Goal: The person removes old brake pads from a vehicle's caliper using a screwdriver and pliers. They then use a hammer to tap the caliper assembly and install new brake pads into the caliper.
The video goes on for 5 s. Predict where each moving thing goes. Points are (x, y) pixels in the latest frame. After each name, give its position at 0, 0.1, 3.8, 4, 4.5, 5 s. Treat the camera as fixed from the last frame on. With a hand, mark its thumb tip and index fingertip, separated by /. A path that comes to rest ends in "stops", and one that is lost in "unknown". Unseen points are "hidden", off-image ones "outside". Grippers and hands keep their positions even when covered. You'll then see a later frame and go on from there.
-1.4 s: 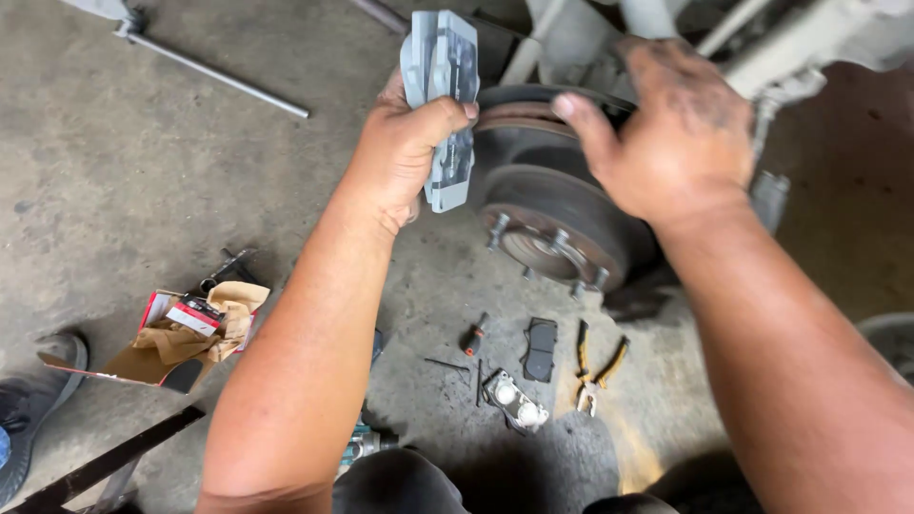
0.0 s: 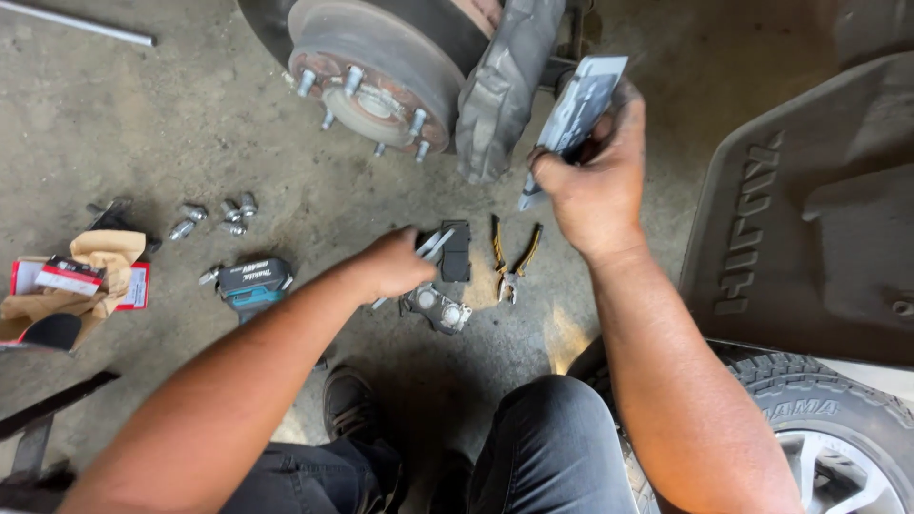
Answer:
new grey brake pad with printed backing: (576, 117) (572, 117) (555, 88) (560, 97) (554, 95) (562, 99)
new grey brake pad: (430, 246) (395, 261) (383, 282) stops
left hand: (427, 275)/(422, 239) (394, 279)/(381, 253) unknown
right hand: (540, 154)/(598, 78) (536, 150)/(600, 78) (510, 112)/(573, 59) (513, 115)/(582, 67) (508, 116)/(567, 84) (515, 112)/(578, 63)

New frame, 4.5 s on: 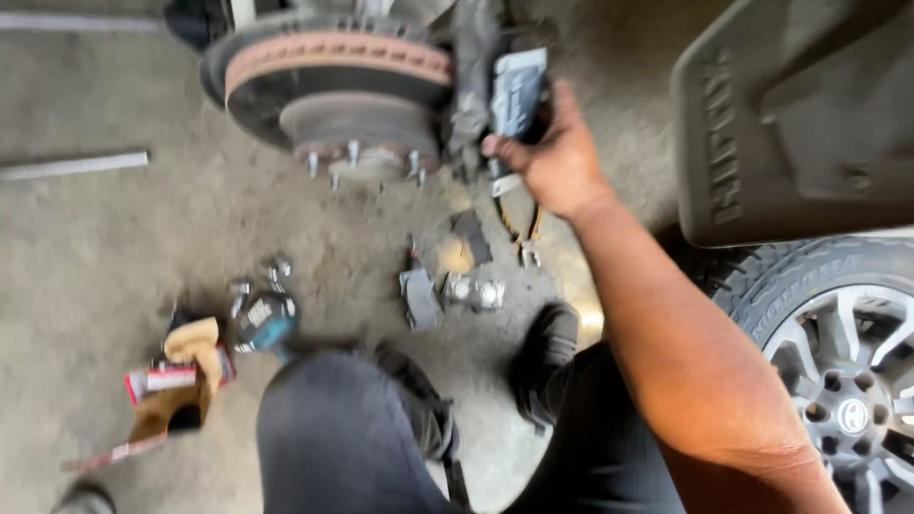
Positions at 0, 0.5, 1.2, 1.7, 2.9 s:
metal brake pad shim with two white circles: (474, 291) (474, 291) (474, 291) (484, 286) (466, 242)
right hand: (485, 140)/(524, 95) (489, 135)/(528, 78) (491, 137)/(538, 68) (486, 137)/(524, 56) (484, 139)/(529, 66)

